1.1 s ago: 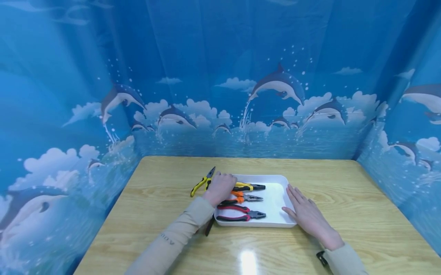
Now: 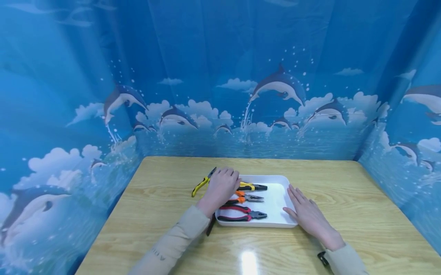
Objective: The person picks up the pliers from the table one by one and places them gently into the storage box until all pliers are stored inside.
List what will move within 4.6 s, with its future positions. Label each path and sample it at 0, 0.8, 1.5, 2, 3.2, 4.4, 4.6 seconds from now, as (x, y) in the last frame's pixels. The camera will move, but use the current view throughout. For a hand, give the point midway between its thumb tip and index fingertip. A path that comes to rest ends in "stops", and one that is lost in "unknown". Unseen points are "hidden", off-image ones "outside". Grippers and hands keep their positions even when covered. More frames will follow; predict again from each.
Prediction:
yellow and black needle-nose pliers: (205, 181) (208, 182) (208, 182) (202, 186) (197, 189) (202, 182) (204, 182)
left hand: (238, 179) (203, 178) (206, 186) (200, 190) (194, 195) (200, 187) (202, 187)

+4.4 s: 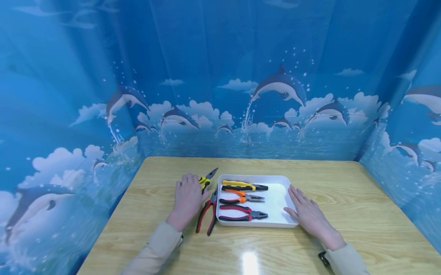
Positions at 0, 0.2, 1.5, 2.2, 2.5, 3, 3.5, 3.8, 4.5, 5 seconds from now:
yellow and black needle-nose pliers: (203, 182) (205, 182) (230, 188) (238, 197) (246, 202) (257, 211) (264, 213) stops
left hand: (201, 187) (204, 187) (227, 192) (236, 198) (244, 204) (256, 210) (262, 213) (266, 215) (266, 208) (257, 197)

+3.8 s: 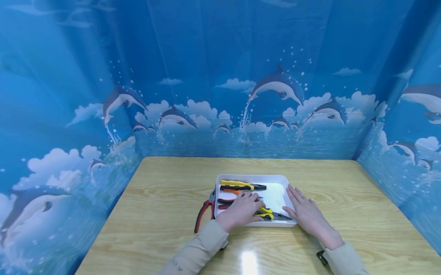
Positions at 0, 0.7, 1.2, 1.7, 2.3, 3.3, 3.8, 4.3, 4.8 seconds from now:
red and black diagonal cutting pliers: (207, 209) (207, 209) (207, 209) (207, 209) (207, 209) (209, 206) (206, 202) (200, 200) (196, 198)
left hand: (264, 214) (265, 207) (255, 197) (240, 193) (211, 193) (210, 212) (205, 210) (199, 206) (196, 204)

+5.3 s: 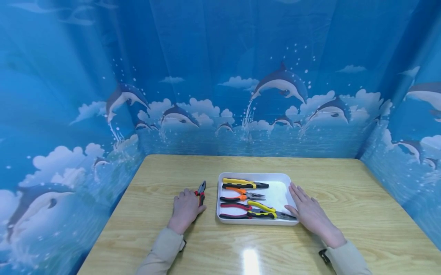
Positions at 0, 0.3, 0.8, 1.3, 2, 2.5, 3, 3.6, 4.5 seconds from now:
red and black diagonal cutting pliers: (200, 197) (199, 196) (197, 194) (196, 186) (206, 183) (222, 180) (241, 187) (260, 197) (272, 197)
left hand: (198, 204) (196, 206) (194, 202) (194, 193) (203, 189) (219, 186) (237, 191) (257, 198) (267, 198)

